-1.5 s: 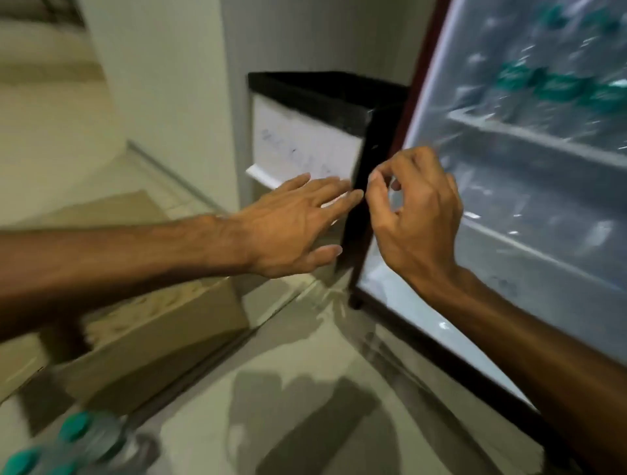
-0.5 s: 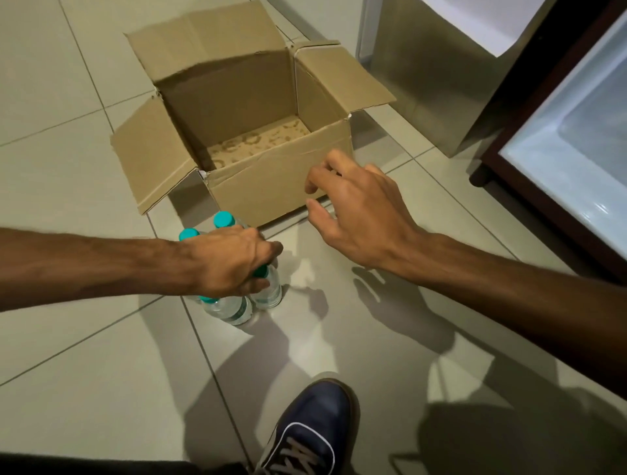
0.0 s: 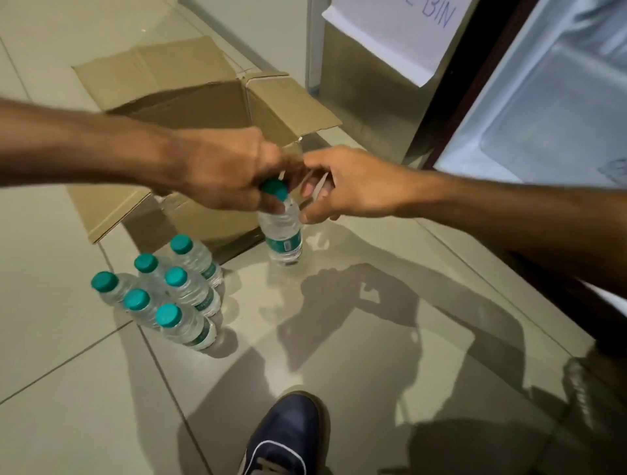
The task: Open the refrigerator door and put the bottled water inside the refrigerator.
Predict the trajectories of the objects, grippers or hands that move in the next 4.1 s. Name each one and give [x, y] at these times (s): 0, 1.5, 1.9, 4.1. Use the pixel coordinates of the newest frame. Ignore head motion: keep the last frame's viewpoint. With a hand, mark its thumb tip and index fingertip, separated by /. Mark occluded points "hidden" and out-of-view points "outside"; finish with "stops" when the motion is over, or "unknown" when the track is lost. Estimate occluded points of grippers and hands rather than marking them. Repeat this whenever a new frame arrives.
left hand: [291, 202]/[297, 186] outside outside outside

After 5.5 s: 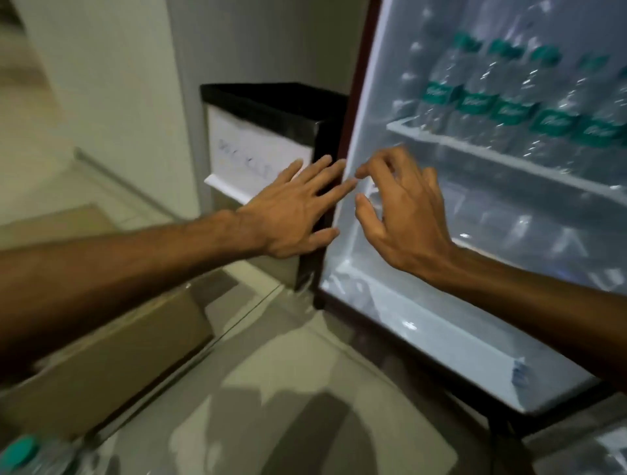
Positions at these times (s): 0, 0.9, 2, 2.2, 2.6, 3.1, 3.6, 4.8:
small water bottle with teal cap: [47, 460] outside [164, 410] [221, 365] [315, 305] [487, 147] outside [515, 13]
left hand: [341, 229]/[354, 171] [55, 457]/[70, 423] [182, 351]/[191, 332] [234, 317]/[239, 293] [318, 260]/[327, 227] [407, 149]/[412, 126] [470, 169]/[465, 125] [485, 164]/[471, 137]
right hand: [363, 197]/[362, 177] [162, 380]/[153, 355] [191, 370]/[196, 332] [224, 340]/[235, 305] [292, 288]/[309, 271] [443, 141]/[485, 105] outside [502, 19]/outside

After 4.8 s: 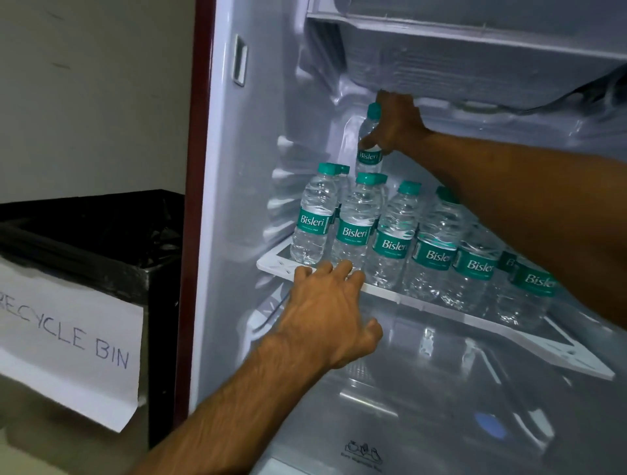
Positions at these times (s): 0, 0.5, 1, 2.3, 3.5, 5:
small water bottle with teal cap: [370, 147] [355, 170] [348, 185] hidden hidden hidden
left hand: [379, 316]/[357, 275] [373, 315]/[355, 279] [370, 317]/[355, 284] [332, 329]/[328, 262] unknown
right hand: [359, 149]/[378, 108] [347, 177]/[356, 150] [355, 187]/[356, 181] [347, 157]/[353, 144] outside unknown

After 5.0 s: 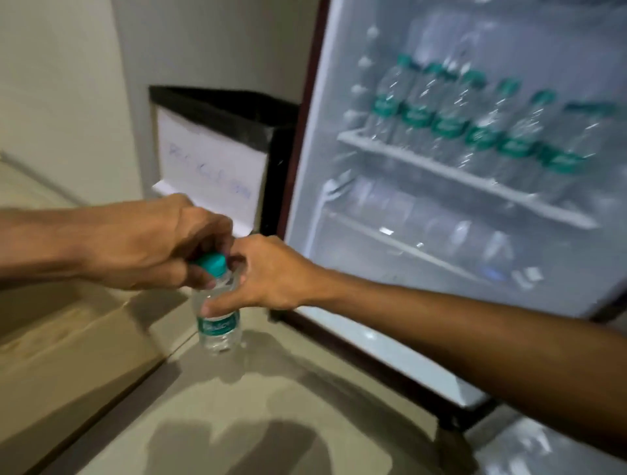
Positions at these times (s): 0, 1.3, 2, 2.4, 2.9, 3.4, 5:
small water bottle with teal cap: [218, 308] outside [487, 44] [470, 66] [448, 90] hidden hidden
left hand: [206, 294]/[219, 266] [423, 172]/[415, 143] [423, 153]/[409, 151] [422, 149]/[409, 150] [423, 146]/[408, 150] [420, 150]/[407, 151] [197, 314]/[207, 294]
right hand: [201, 310]/[212, 281] [473, 41]/outside [473, 53]/[487, 26] [454, 81]/[467, 65] [453, 92]/[446, 86] [461, 86]/[448, 82] [228, 263]/[227, 257]

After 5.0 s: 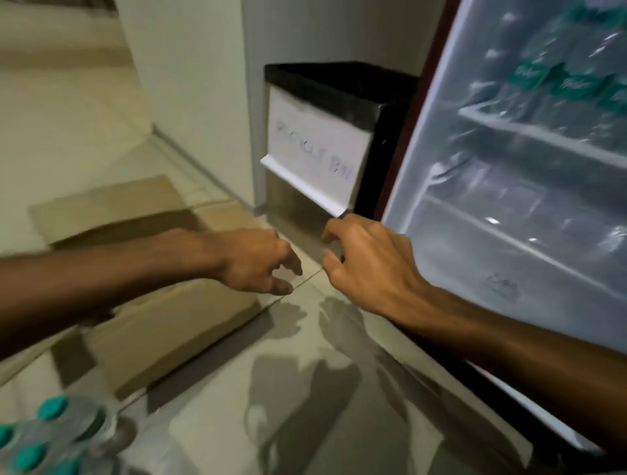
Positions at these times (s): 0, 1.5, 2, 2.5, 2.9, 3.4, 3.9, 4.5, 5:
small water bottle with teal cap: [90, 468] hidden [204, 403] [358, 306] [610, 149] outside outside outside outside
right hand: [329, 246]/[328, 239] [214, 368]/[215, 357] [226, 375]/[229, 330] [340, 277]/[349, 255] [541, 147]/[584, 113] outside outside outside outside

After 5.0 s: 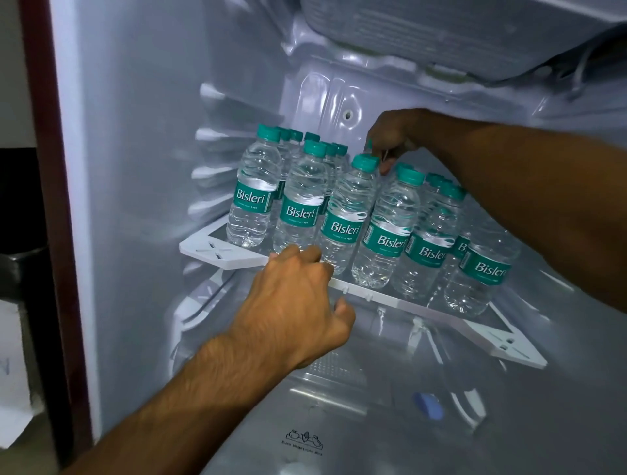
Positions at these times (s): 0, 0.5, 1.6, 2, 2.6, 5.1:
left hand: [353, 289]/[328, 283] [346, 290]/[323, 290] [342, 306]/[330, 258] [187, 400]/[212, 309] unknown
right hand: [378, 159]/[375, 162] [376, 163]/[364, 166] [372, 132]/[390, 135] [275, 234]/[286, 218] unknown

